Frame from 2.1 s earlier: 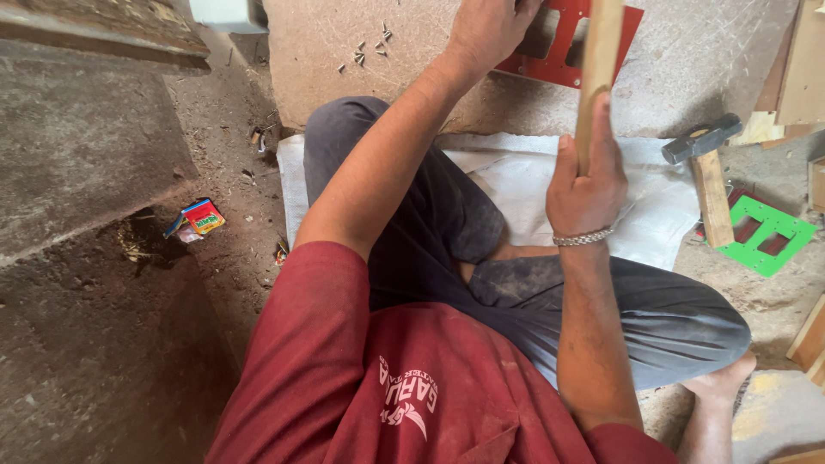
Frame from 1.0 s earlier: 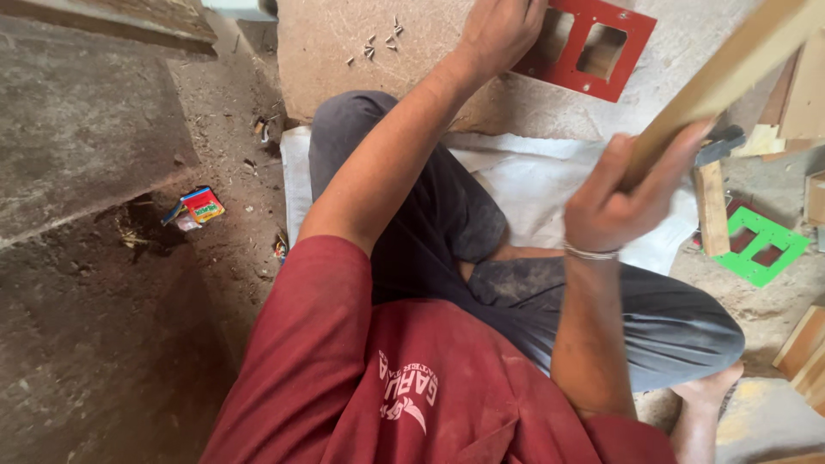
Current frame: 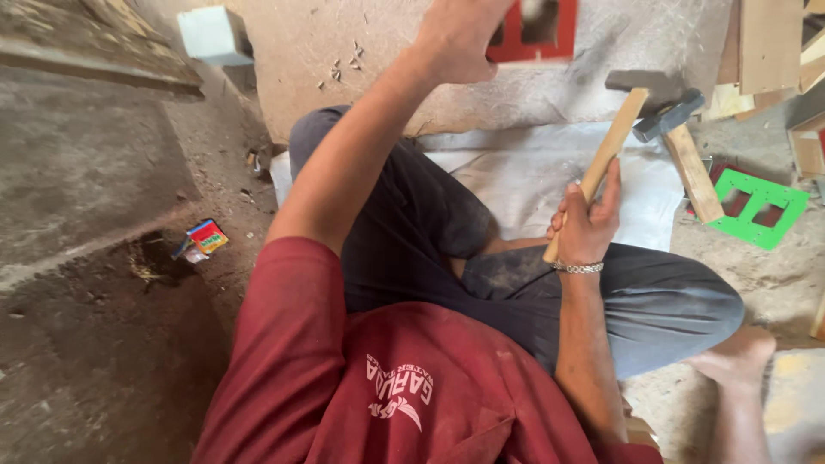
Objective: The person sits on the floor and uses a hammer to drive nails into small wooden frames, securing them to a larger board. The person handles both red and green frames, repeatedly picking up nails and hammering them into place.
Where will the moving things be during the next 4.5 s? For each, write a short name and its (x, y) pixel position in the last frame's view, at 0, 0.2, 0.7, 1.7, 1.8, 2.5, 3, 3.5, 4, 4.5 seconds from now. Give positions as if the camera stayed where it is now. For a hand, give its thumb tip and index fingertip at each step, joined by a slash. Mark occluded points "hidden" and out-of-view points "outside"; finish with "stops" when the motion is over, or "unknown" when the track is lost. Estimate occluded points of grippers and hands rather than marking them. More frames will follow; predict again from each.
small hammer with slim wooden handle: (608, 152) (603, 156) (606, 158) (579, 104) (560, 117) (595, 170) (591, 167) (575, 141) (578, 155) (573, 148)
wooden box with red two-window plate: (518, 23) (487, 27) (533, 57) (539, 57) (541, 55) (516, 48) stops
small metal nail: hidden hidden hidden hidden hidden hidden hidden hidden (411, 35) (509, 3)
left hand: (487, 61)/outside (511, 78)/(467, 0) (480, 85)/(516, 18) (529, 71)/(515, 37) (528, 71)/(515, 40) (496, 37)/(487, 8) (366, 60)/(352, 53) (375, 51)/(366, 50) (411, 32)/(411, 43) (509, 5)/(513, 1)
right hand: (569, 187)/(611, 158) (575, 184)/(613, 157) (581, 183)/(613, 160) (555, 183)/(581, 140) (553, 186)/(578, 142) (569, 198)/(602, 173) (565, 194)/(596, 171) (547, 182)/(581, 150) (551, 184)/(581, 157) (551, 173)/(579, 148)

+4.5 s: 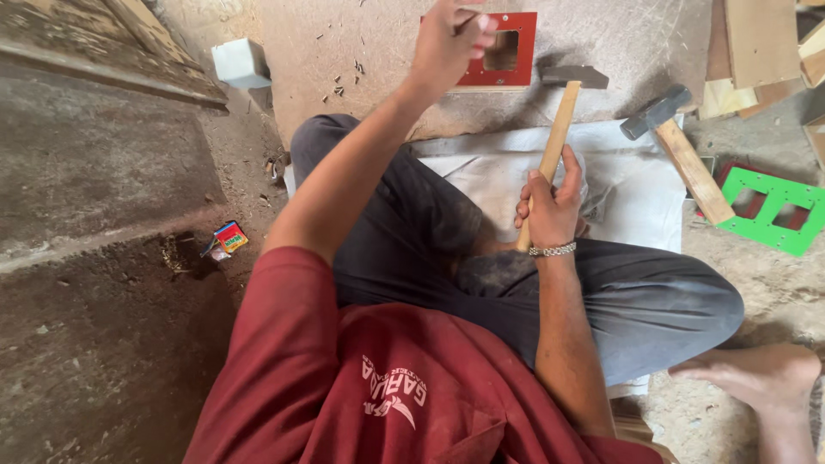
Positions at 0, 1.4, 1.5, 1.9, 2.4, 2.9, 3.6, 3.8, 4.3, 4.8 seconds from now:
small hammer with slim wooden handle: (554, 147) (567, 144) (577, 141) (566, 114) (552, 95) (544, 90) (550, 95) (571, 62) (591, 62) (557, 98)
small metal nail: (480, 13) (464, 18) (462, 18) (452, 41) (470, 31) (466, 32) (462, 32) (460, 33) (453, 36) (446, 41)
left hand: (479, 15)/(483, 10) (501, 21)/(507, 12) (500, 19)/(508, 7) (507, 29)/(509, 22) (512, 25)/(506, 18) (510, 26)/(505, 24) (511, 25)/(506, 21) (506, 25)/(499, 21) (508, 24)/(500, 14) (511, 32)/(512, 25)
right hand: (533, 173)/(561, 146) (544, 190)/(576, 154) (545, 189)/(588, 150) (540, 179)/(580, 139) (536, 163)/(567, 119) (529, 158)/(558, 110) (534, 160)/(564, 112) (556, 153)/(590, 107) (546, 151)/(596, 113) (529, 168)/(567, 130)

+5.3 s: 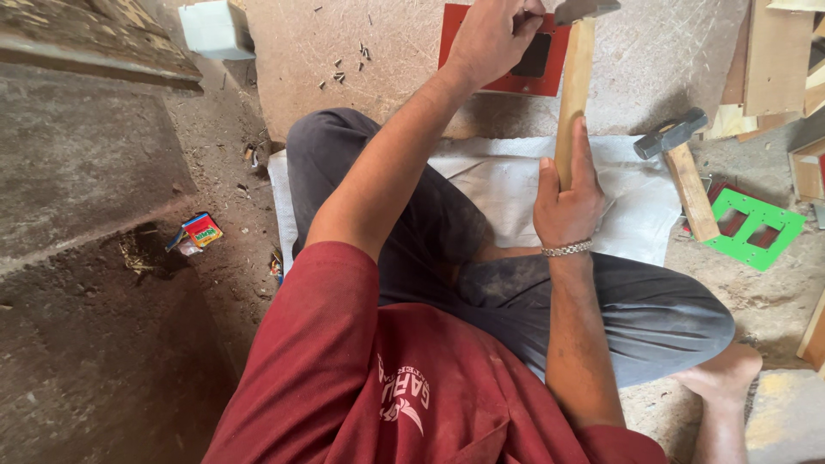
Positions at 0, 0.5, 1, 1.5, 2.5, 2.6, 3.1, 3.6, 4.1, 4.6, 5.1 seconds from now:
small hammer with slim wooden handle: (574, 97) (564, 94) (746, 89) (603, 59) (597, 160) (591, 164) (588, 166) (581, 167) (576, 156) (579, 179) (552, 107)
small metal nail: hidden hidden hidden hidden hidden hidden hidden (488, 26) (492, 2) (500, 30) (506, 11)
left hand: (538, 18)/(538, 13) (535, 17)/(534, 12) (521, 17)/(514, 14) (513, 18)/(508, 14) (330, 51)/(327, 48) (333, 66)/(323, 60) (341, 51)/(332, 50) (482, 20)/(488, 24) (483, 6)/(486, 0) (494, 31)/(497, 30) (493, 24)/(499, 10)
right hand: (545, 162)/(580, 120) (546, 157)/(582, 114) (655, 157)/(726, 120) (563, 148)/(598, 119) (579, 186)/(597, 162) (574, 189)/(591, 164) (569, 190)/(586, 165) (563, 188)/(579, 165) (561, 181)/(578, 158) (559, 198)/(588, 171) (531, 168)/(564, 126)

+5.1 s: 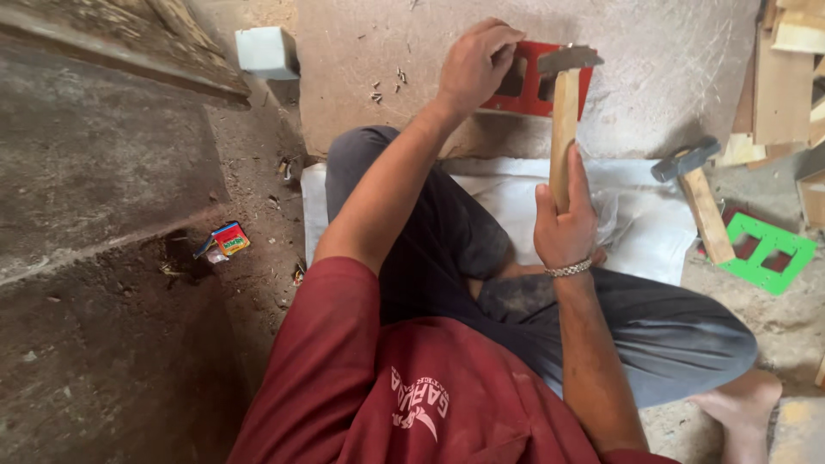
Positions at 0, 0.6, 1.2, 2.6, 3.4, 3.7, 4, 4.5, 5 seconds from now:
small hammer with slim wooden handle: (563, 133) (544, 113) (545, 114) (663, 73) (587, 178) (608, 206) (622, 224) (612, 233) (602, 221)
wooden box with red two-window plate: (534, 80) (534, 80) (534, 80) (534, 80) (558, 66) (683, 96) outside outside outside
left hand: (508, 52)/(514, 39) (502, 54)/(499, 7) (508, 49)/(503, 5) (490, 41)/(487, 14) (523, 100)/(556, 22) (644, 118)/(681, 48) outside outside (792, 423)/(807, 418)
right hand: (541, 190)/(575, 152) (530, 165)/(558, 118) (534, 163)/(562, 116) (578, 152)/(630, 125) (563, 201)/(588, 181) (576, 212)/(593, 199) (592, 224)/(600, 209) (590, 225)/(598, 204) (594, 246)/(602, 227)

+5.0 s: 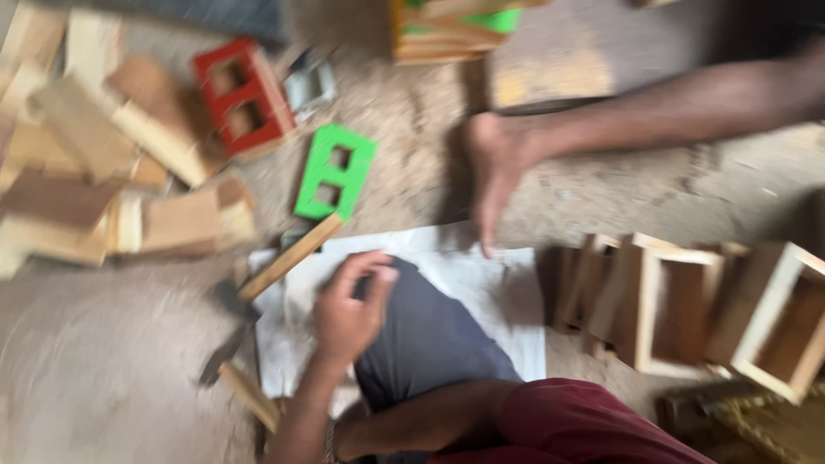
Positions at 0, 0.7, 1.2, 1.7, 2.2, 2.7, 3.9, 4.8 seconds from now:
small hammer with slim wooden handle: (264, 410) (305, 399) (356, 380) (362, 271) (352, 258) stops
left hand: (390, 271)/(384, 253) (701, 373)/(728, 311) (713, 290)/(733, 246) (576, 222)/(561, 207) (438, 358)/(414, 351) (500, 270)/(466, 266) (636, 327)/(642, 321) (635, 301)/(629, 296)
right hand: (298, 390)/(296, 354) (491, 234)/(504, 206) (398, 270)/(395, 231) (392, 337)/(376, 296) (405, 334)/(391, 278) (492, 276)/(492, 240) (613, 293)/(606, 277) (606, 227)/(598, 223)

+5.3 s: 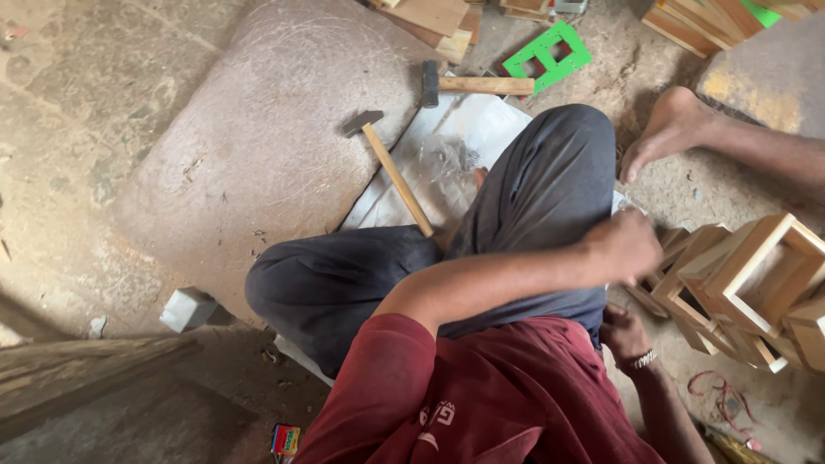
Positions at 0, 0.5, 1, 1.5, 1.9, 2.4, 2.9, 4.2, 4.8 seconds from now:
black smartphone: hidden hidden (643, 348) (634, 292) (644, 275) (632, 273) (633, 277) (614, 320) hidden
left hand: (629, 283)/(623, 260) (633, 280)/(633, 262) (635, 242)/(630, 234) (627, 219)/(626, 211) (636, 240)/(629, 247) (633, 241)/(624, 245) (634, 251)/(622, 247) (604, 277)/(613, 276) (641, 284)/(635, 278)
right hand: (594, 321)/(586, 308) (562, 286)/(565, 270) (587, 300)/(613, 283) (604, 317)/(655, 309) (604, 291)/(650, 287) (614, 299)/(626, 279) (611, 314)/(630, 281) (596, 342)/(630, 309) (583, 306)/(594, 280)

